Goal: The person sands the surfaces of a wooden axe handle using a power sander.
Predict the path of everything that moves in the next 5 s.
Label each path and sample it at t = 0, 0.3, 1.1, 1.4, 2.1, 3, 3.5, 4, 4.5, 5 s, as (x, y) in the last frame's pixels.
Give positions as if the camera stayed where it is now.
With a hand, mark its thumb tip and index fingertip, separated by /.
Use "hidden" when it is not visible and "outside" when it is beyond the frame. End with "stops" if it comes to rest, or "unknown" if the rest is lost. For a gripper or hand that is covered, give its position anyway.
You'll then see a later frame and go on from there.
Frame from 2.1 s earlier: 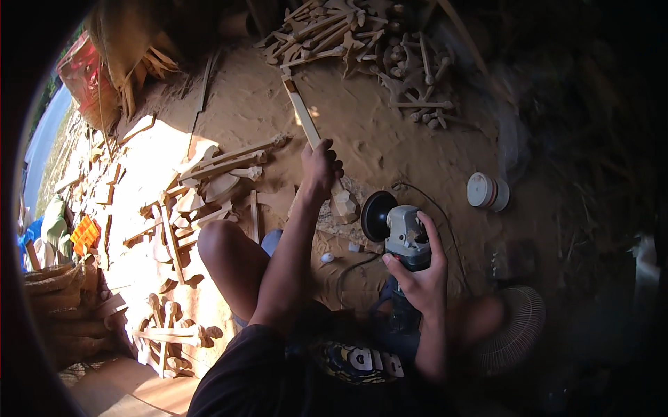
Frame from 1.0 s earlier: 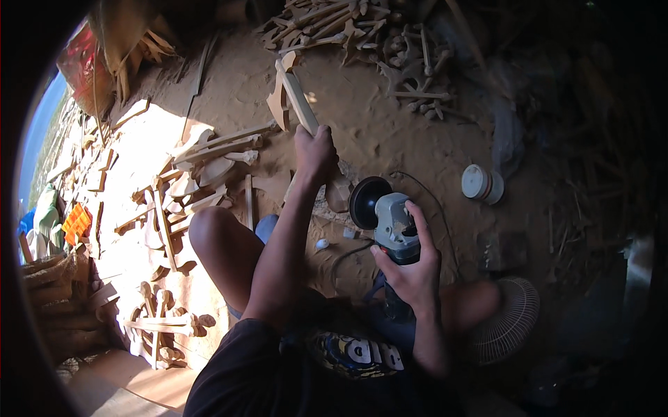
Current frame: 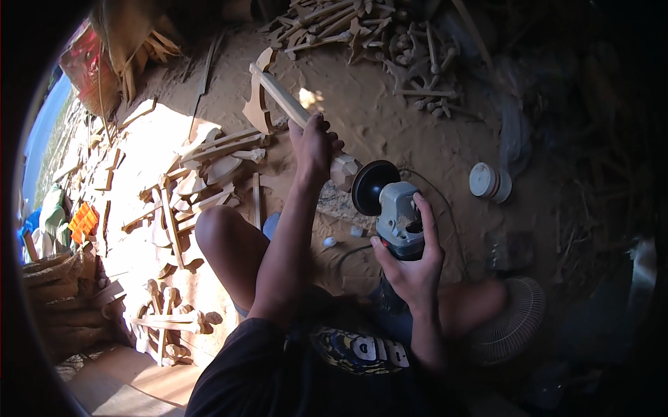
wooden axe: (294, 111) (294, 105) (303, 109) (297, 127) (303, 135) (273, 143) (283, 148) (279, 150) (278, 150) (280, 157)
power sander (angle grinder): (401, 224) (401, 221) (430, 239) (435, 238) (386, 222) (410, 226) (385, 211) (390, 213) (388, 216) (385, 220)
left hand: (321, 114)/(310, 117) (324, 116)/(313, 117) (320, 133)/(304, 133) (321, 143)/(320, 143) (324, 144)/(318, 142) (300, 137)/(300, 135) (308, 147)/(309, 148) stops
right hand: (379, 241)/(413, 195) (382, 237)/(413, 189) (412, 246)/(446, 214) (417, 246)/(451, 217) (368, 239)/(397, 193) (389, 239)/(423, 201) (368, 228)/(399, 183) (370, 229)/(403, 188) (369, 232)/(400, 193) (366, 235)/(392, 201)

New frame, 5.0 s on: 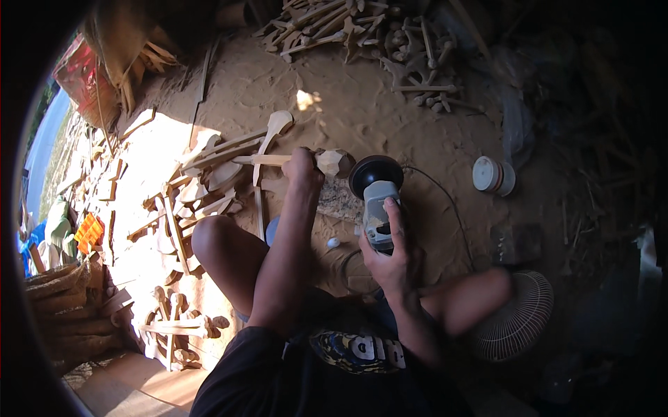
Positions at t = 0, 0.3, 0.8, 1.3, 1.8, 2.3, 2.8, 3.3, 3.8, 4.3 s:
wooden axe: (278, 161) (288, 131) (284, 129) (280, 117) (276, 111) (271, 115) (280, 107) (276, 102) (278, 90) (280, 95)
power sander (angle grinder): (382, 219) (399, 220) (391, 224) (390, 223) (390, 224) (394, 229) (393, 229) (393, 231) (387, 228) (387, 230)
left hand: (305, 150)/(303, 151) (309, 140)/(303, 139) (309, 139)/(303, 134) (309, 131)/(303, 126) (312, 126)/(301, 127) (302, 126)/(298, 122) (312, 131)/(298, 120) (313, 126)/(301, 116) (321, 128)/(305, 115) (321, 132)/(306, 116)
right hand: (364, 235)/(388, 200) (379, 235)/(413, 193) (373, 239)/(404, 195) (372, 240)/(402, 193) (369, 242)/(400, 196) (374, 247)/(406, 200) (375, 248)/(405, 199) (373, 250)/(405, 203) stops

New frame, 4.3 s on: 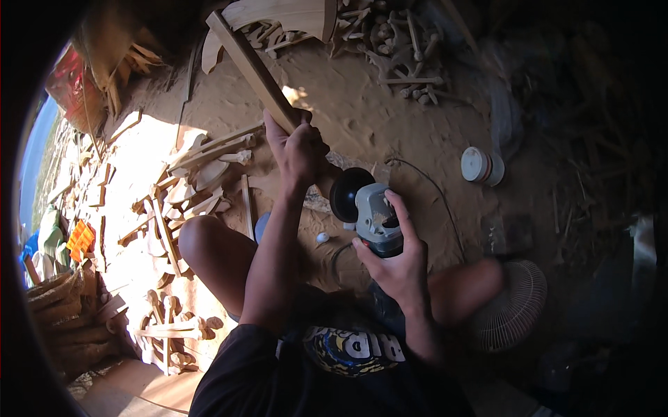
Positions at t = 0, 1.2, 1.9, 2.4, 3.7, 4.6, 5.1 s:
wooden axe: (267, 90) (251, 104) (265, 157) (265, 155) (288, 156) (300, 155) (301, 153)
power sander (angle grinder): (378, 222) (398, 216) (369, 209) (360, 210) (371, 214) (364, 214) (370, 212)
left hand: (309, 126)/(294, 111) (278, 122)/(273, 117) (280, 151)/(283, 161) (279, 150)/(282, 157) (299, 149)/(299, 156) (314, 150)/(314, 157) (314, 150)/(316, 160)
right hand: (362, 243)/(390, 193) (380, 228)/(408, 190) (361, 218)/(376, 190) (352, 217)/(367, 190) (362, 221)/(378, 193) (357, 225)/(372, 196) (362, 221)/(379, 193)

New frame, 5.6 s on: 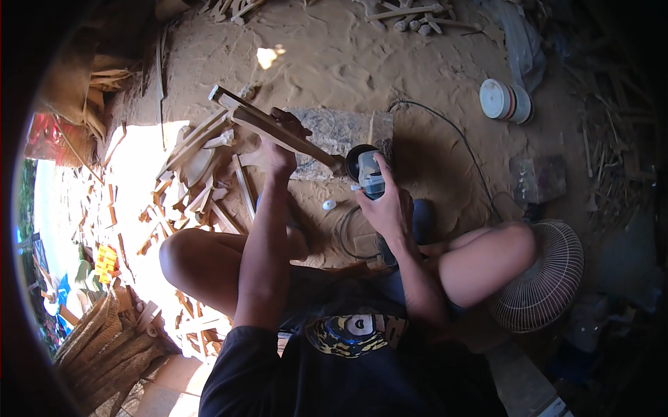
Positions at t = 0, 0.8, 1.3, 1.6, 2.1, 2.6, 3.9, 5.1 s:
wooden axe: (267, 126) (261, 127) (250, 129) (252, 128) (235, 138) (237, 136) (238, 132) (242, 139)
power sander (angle grinder): (372, 179) (365, 183) (368, 180) (362, 183) (368, 179) (368, 178) (358, 186) (387, 178)
left hand: (284, 118)/(285, 123) (288, 120)/(285, 127) (268, 119)/(272, 128) (273, 120)/(275, 129) (248, 127)/(252, 138) (253, 127)/(256, 137) (255, 123)/(257, 134) (254, 130)/(259, 136)
right hand: (361, 193)/(379, 154) (356, 196)/(372, 156) (358, 192)/(376, 155) (355, 196)/(369, 158) (358, 190)/(376, 157) (356, 190)/(373, 155) (350, 199)/(364, 161) (373, 188)/(397, 152)

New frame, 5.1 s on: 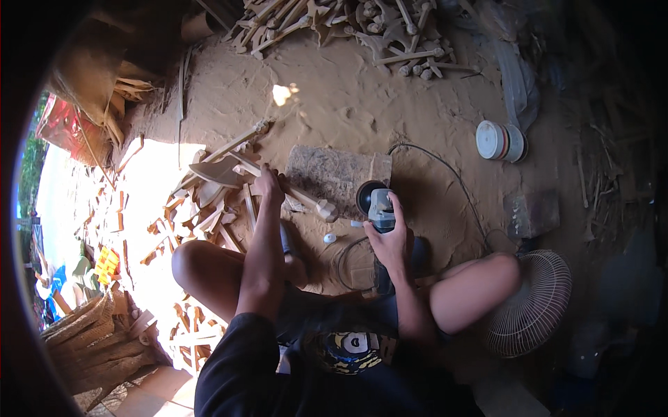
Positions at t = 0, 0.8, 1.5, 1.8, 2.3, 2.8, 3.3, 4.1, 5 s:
wooden axe: (255, 170) (265, 118) (354, 184) (349, 199) (360, 198) (352, 198) (349, 200) (356, 194) (347, 201)
power sander (angle grinder): (381, 214) (433, 200) (470, 194) (415, 190) (327, 220) (319, 225) (380, 193) (336, 214) (385, 195)
left hand: (266, 163)/(271, 169) (278, 119)/(276, 129) (343, 186)/(344, 178) (282, 212)/(285, 219) (293, 215)/(307, 224) (287, 217)/(298, 225) (286, 217)/(296, 225) (280, 216)/(287, 224) (283, 218)/(288, 227)
right hand: (369, 222)/(391, 191) (418, 193)/(456, 160) (475, 184)/(466, 172) (399, 199)/(425, 163) (326, 232)/(322, 196) (320, 236)/(315, 199) (375, 203)/(382, 169) (335, 228)/(335, 189) (378, 206)/(387, 174)

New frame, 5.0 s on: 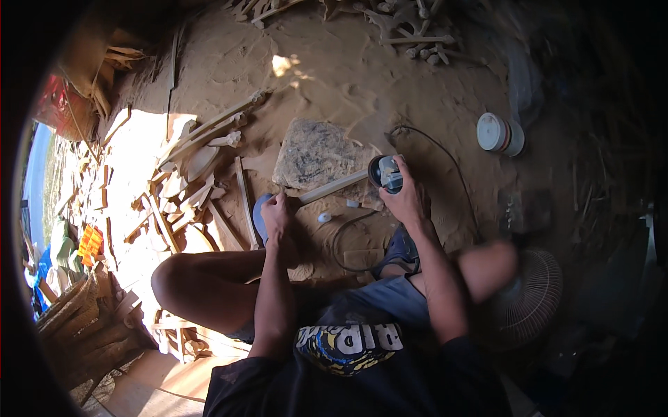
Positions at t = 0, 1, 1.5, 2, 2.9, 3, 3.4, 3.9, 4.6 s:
wooden axe: (349, 180) (343, 150) (333, 172) (342, 167) (336, 172) (336, 169) (346, 159) stops
power sander (angle grinder): (390, 177) (482, 172) (373, 182) (314, 203) (351, 166) (355, 160) (397, 128) (316, 189) (320, 186)
right hand: (382, 188)/(394, 156) (463, 170)/(506, 150) (365, 195)/(377, 151) (317, 220)/(309, 180) (349, 179)/(349, 142) (354, 172)/(357, 136) (389, 136)/(400, 107) (320, 204)/(312, 166) (323, 201)/(317, 165)

